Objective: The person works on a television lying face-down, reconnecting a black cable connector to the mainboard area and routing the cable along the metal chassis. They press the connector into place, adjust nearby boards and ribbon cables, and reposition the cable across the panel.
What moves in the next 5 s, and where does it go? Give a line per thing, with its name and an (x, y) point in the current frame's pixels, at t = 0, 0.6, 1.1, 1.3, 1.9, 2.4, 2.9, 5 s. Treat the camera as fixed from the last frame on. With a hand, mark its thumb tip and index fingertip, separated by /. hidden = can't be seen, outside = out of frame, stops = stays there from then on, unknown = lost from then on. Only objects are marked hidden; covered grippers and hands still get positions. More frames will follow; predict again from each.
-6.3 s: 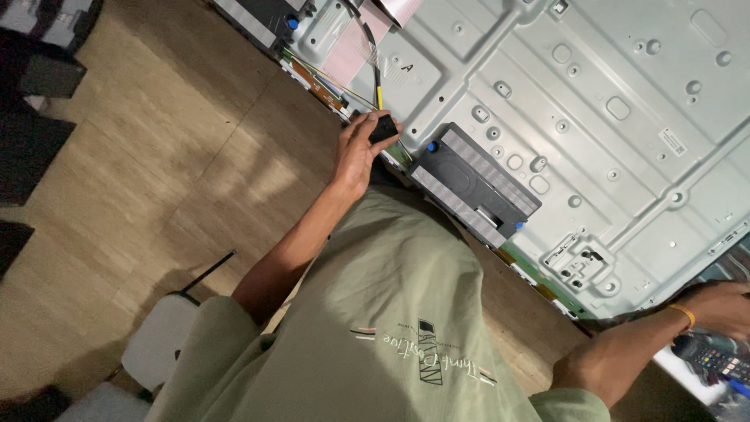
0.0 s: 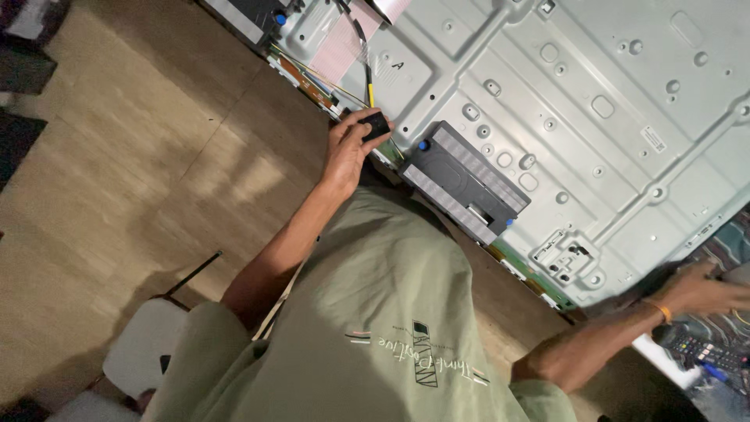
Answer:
small black connector module on a yellow-banded cable: (374, 125) (373, 127) (372, 129) (370, 137) (364, 138) (363, 137) (355, 132) (355, 139)
left hand: (366, 126)/(379, 113) (365, 119)/(379, 113) (358, 121)/(374, 118) (358, 128)/(372, 126) (353, 124)/(368, 121) (335, 117)/(353, 119) (320, 108)/(342, 118) unknown
right hand: (747, 255)/outside (414, 132)/(421, 107) (417, 135)/(420, 117) (400, 141)/(404, 124) (368, 145)/(380, 131) (370, 149)/(375, 141) (360, 136)/(371, 127) (343, 136)/(360, 125)

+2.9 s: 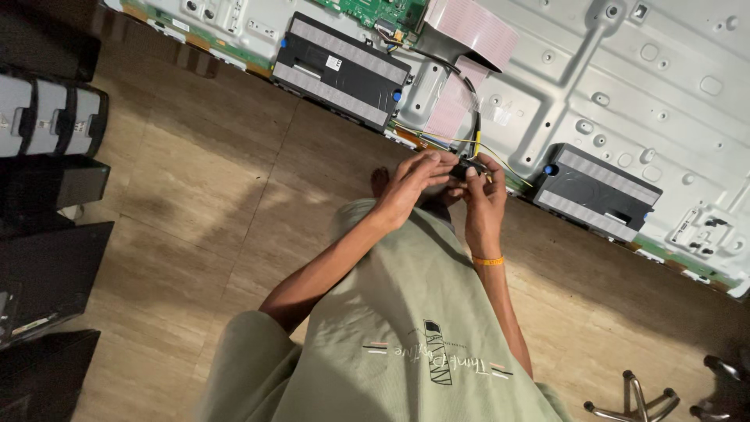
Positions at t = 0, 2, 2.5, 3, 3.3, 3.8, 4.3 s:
right hand: (472, 171)/(476, 159) (456, 175)/(466, 161) stops

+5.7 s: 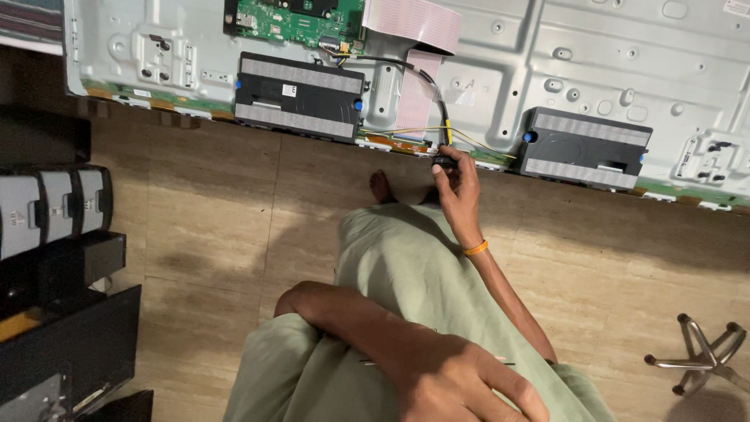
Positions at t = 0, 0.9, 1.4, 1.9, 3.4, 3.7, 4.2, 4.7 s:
left hand: outside (477, 412)/(513, 415) outside/(455, 421) outside (370, 144)/(378, 144) (371, 144)/(378, 141) (371, 147)/(375, 142) (342, 156)/(354, 155)
right hand: (436, 168)/(442, 150) (437, 168)/(442, 150) (437, 168)/(442, 150) (438, 169)/(443, 151) (490, 169)/(479, 171) (486, 158)/(477, 160) (484, 160)/(477, 163) (531, 170)/(505, 171)

